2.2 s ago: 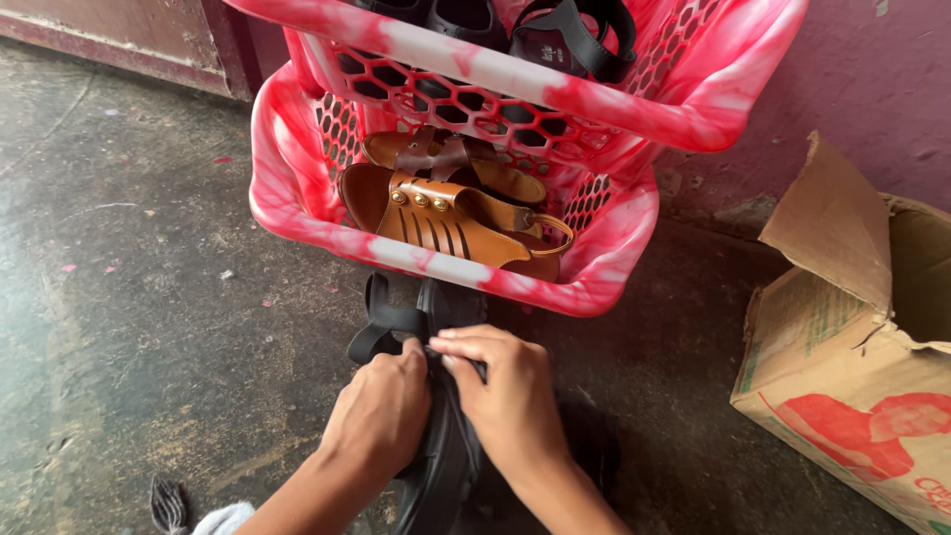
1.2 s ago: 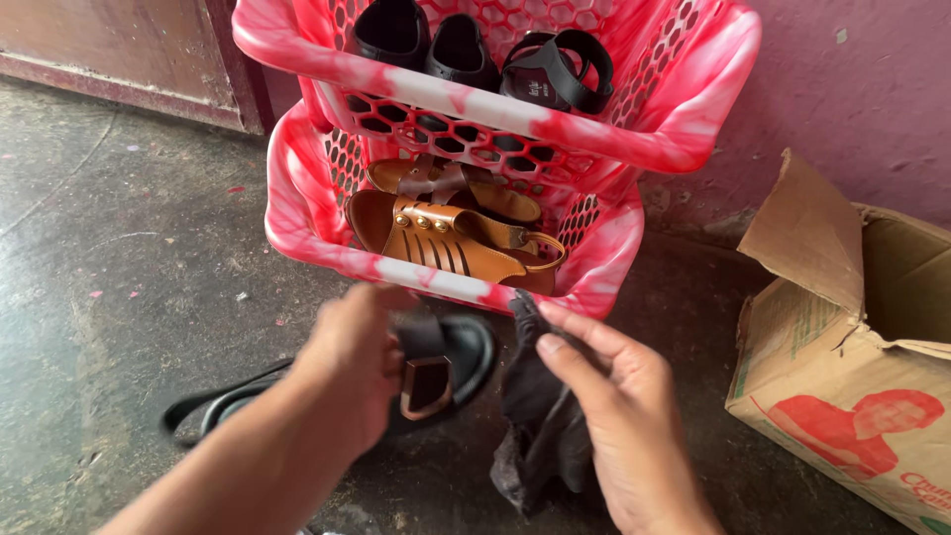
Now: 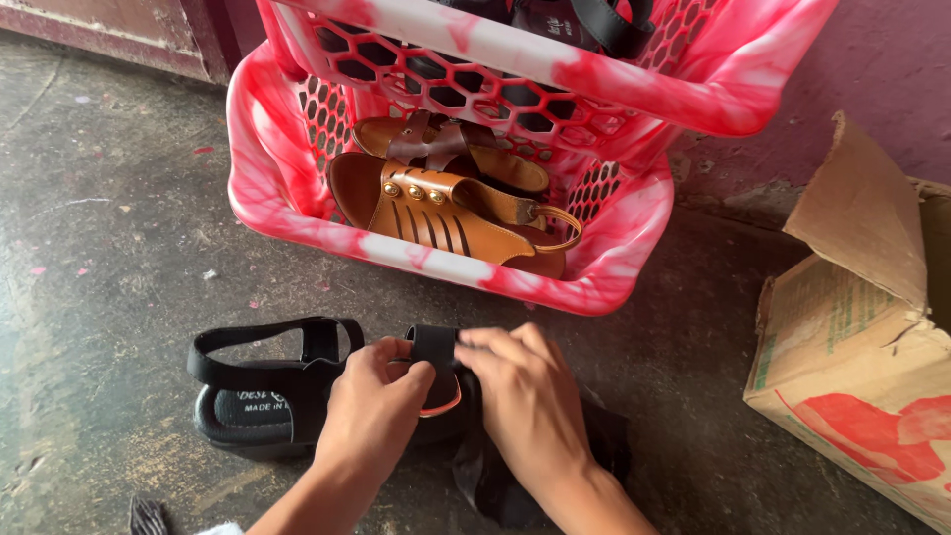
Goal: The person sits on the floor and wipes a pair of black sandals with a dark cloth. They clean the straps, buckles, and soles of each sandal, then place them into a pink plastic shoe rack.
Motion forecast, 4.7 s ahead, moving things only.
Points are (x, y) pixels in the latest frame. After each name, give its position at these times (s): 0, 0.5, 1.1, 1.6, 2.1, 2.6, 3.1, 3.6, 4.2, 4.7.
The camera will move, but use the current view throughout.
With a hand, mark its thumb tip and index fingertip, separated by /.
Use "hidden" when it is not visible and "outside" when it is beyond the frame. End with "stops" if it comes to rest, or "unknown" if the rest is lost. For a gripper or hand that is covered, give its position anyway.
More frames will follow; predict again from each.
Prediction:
black sandal with gold buckle: (319, 394) (327, 395) (325, 402) (331, 399) (334, 398) (368, 410) (370, 411) (386, 408) (402, 428) (407, 429)
dark wiping cloth: (487, 461) (501, 474) (478, 474) (496, 472) (510, 458) (490, 438) (460, 379) (476, 369) (471, 379) (478, 484)
left hand: (426, 364)/(418, 358) (427, 372)/(416, 370) (426, 371)/(400, 350) (429, 372)/(405, 355) (472, 393)/(424, 380) (423, 328)/(428, 343) (392, 311)/(403, 321) (404, 321)/(420, 326) (405, 324)/(449, 331) (422, 336)/(455, 340)
right hand: (492, 378)/(464, 351) (490, 370)/(471, 352) (478, 404)/(463, 384) (479, 357)/(464, 337) (546, 418)/(552, 388) (488, 423)/(489, 387) (473, 348)/(467, 319) (489, 348)/(492, 296) (492, 371)/(482, 321) (507, 457)/(486, 410)

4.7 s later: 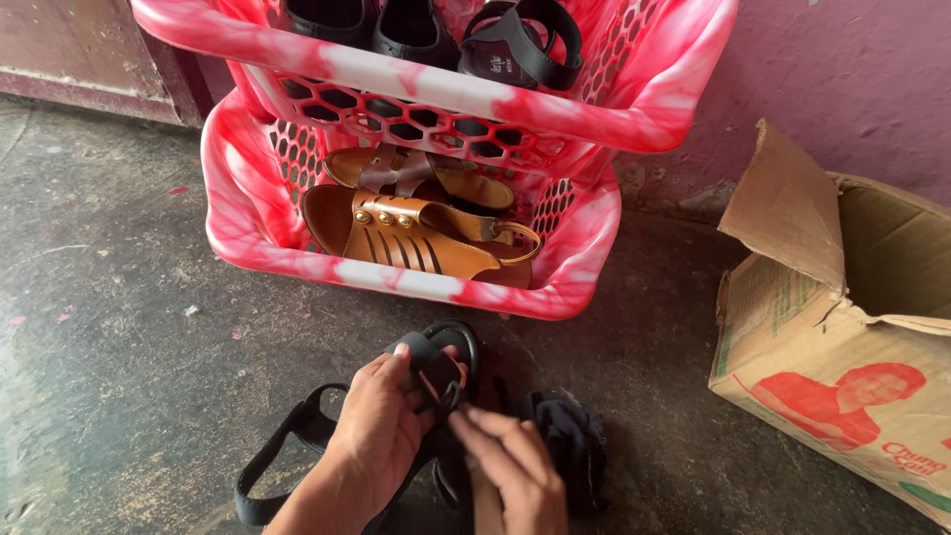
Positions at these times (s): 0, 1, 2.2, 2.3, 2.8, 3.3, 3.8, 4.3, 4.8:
black sandal with gold buckle: (389, 431) (388, 433) (383, 430) (379, 426) (375, 428) (373, 437) stops
dark wiping cloth: (453, 473) (432, 396) (473, 453) (484, 427) (449, 413) (430, 370) (437, 363) (430, 360) (435, 380)
left hand: (399, 344)/(431, 345) (331, 331)/(439, 356) (305, 312)/(418, 338) (325, 307)/(414, 337) (404, 359)/(411, 354) (410, 369)/(408, 353) (420, 385)/(429, 352) (421, 387)/(428, 352) (416, 392)/(425, 352)
right hand: (480, 447)/(458, 405) (442, 447)/(425, 396) (488, 461)/(478, 403) (504, 424)/(506, 374) (463, 383)/(459, 356) (439, 385)/(426, 356) (444, 371)/(429, 352) (439, 382)/(421, 365) (442, 358)/(439, 344)

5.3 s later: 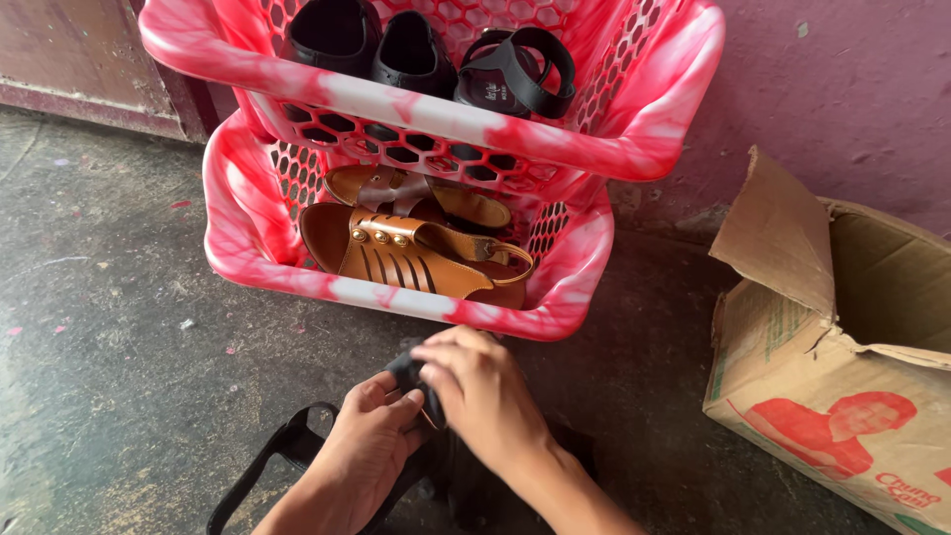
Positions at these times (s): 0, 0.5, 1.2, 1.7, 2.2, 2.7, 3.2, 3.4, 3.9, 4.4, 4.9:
dark wiping cloth: (428, 398) (392, 381) (383, 381) (359, 369) (356, 370) (354, 371) (361, 368) (406, 377) (425, 382) (443, 386) (478, 418)
left hand: (420, 388)/(431, 370) (422, 404)/(427, 374) (396, 391)/(409, 364) (439, 376)/(429, 368) (426, 368)/(415, 363) (419, 394)/(422, 370) (408, 394)/(422, 378) (395, 398)/(436, 386) (384, 342)/(455, 358) (377, 343)/(464, 385) (459, 409)/(467, 394)
right hand: (427, 367)/(415, 351) (405, 394)/(391, 373) (398, 374)/(378, 356) (371, 385)/(370, 360) (371, 383)/(372, 359) (364, 384)/(365, 362) (365, 387)/(365, 364) (428, 406)/(409, 374) (407, 353)/(404, 353) (459, 389)/(456, 366) (482, 376)/(460, 361)

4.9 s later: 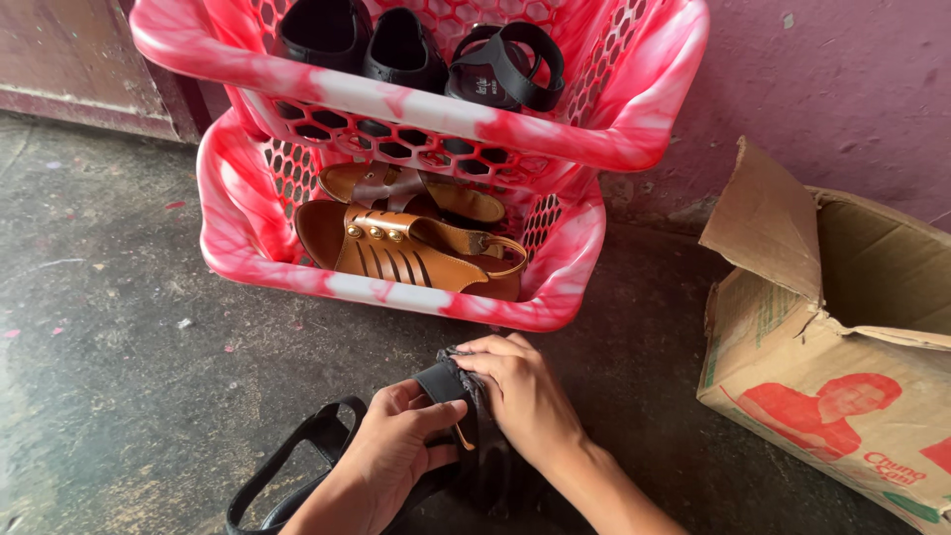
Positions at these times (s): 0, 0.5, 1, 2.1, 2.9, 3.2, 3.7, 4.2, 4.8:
black sandal with gold buckle: (379, 458) (381, 457) (383, 454) (352, 425) (360, 442) (362, 432) (350, 440) stops
dark wiping cloth: (475, 409) (485, 431) (493, 451) (514, 427) (454, 436) (389, 461) (369, 455) (359, 444) (366, 443)
left hand: (458, 399)/(465, 386) (458, 397)/(465, 384) (455, 402)/(465, 388) (370, 355)/(382, 351) (360, 434)/(340, 395) (367, 439)/(344, 402) (353, 513)/(327, 418) (345, 518)/(324, 427) (352, 515)/(326, 428)
right hand: (479, 368)/(457, 353) (501, 384)/(469, 370) (517, 413)/(486, 391) (566, 383)/(541, 373) (465, 367)/(460, 355) (394, 450)/(368, 423) (407, 496)/(373, 428) (370, 420)/(379, 409) (426, 485)/(389, 415)

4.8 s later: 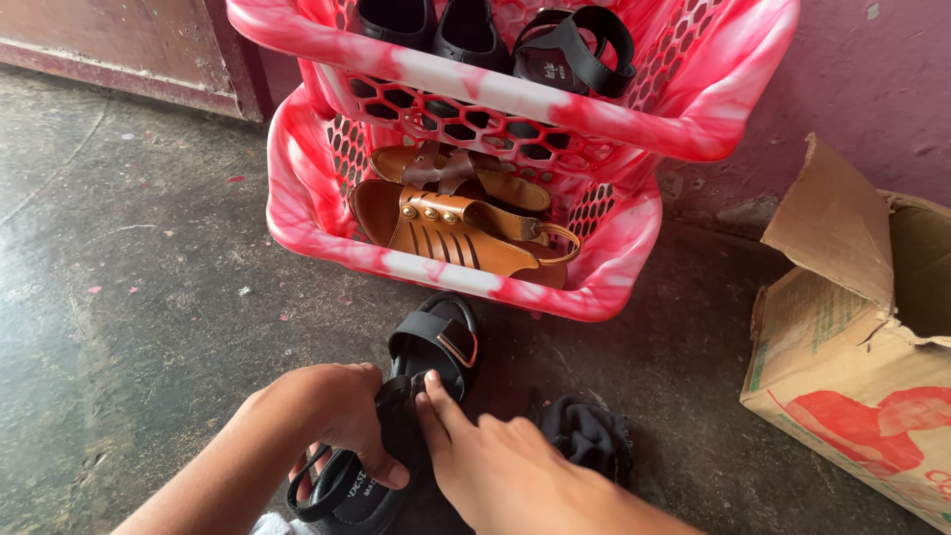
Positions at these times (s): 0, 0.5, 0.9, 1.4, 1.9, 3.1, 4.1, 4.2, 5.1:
black sandal with gold buckle: (389, 419) (389, 420) (391, 421) (389, 420) (385, 423) (386, 415) (382, 422) (382, 417) (417, 396)
dark wiping cloth: (409, 424) (405, 427) (402, 413) (395, 418) (395, 412) (387, 405) (389, 401) (393, 391) (522, 403)
left hand: (397, 491)/(368, 407) (393, 495)/(363, 406) (396, 493)/(369, 416) (393, 491)/(363, 408) (394, 488)/(370, 409) (394, 484)/(372, 408) (390, 479)/(366, 390) (385, 481)/(367, 396) (441, 453)/(413, 339)
right hand: (467, 468)/(431, 398) (452, 418)/(427, 354) (433, 415)/(429, 364) (416, 411)/(419, 351) (429, 440)/(417, 397) (410, 424)/(406, 347) (432, 413)/(415, 351) (432, 419)/(408, 375) (594, 334)/(559, 322)

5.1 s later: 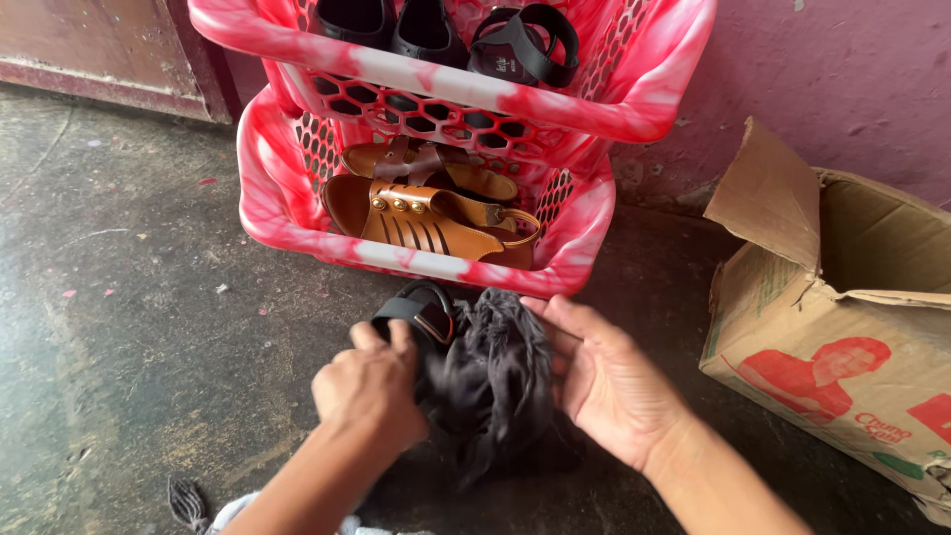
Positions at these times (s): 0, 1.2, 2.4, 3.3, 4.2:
black sandal with gold buckle: (394, 379) (315, 406) (351, 308) (319, 351) (406, 345)
dark wiping cloth: (490, 379) (366, 372) (425, 370) (408, 345) hidden
left hand: (417, 431)/(389, 326) (343, 383)/(347, 351) (383, 420)/(370, 290) (338, 249)/(327, 264) (469, 253)/(444, 255)
right hand: (554, 311)/(524, 303) (370, 399)/(379, 336) (432, 361)/(411, 335) (409, 420)/(385, 371) (447, 401)/(439, 382)

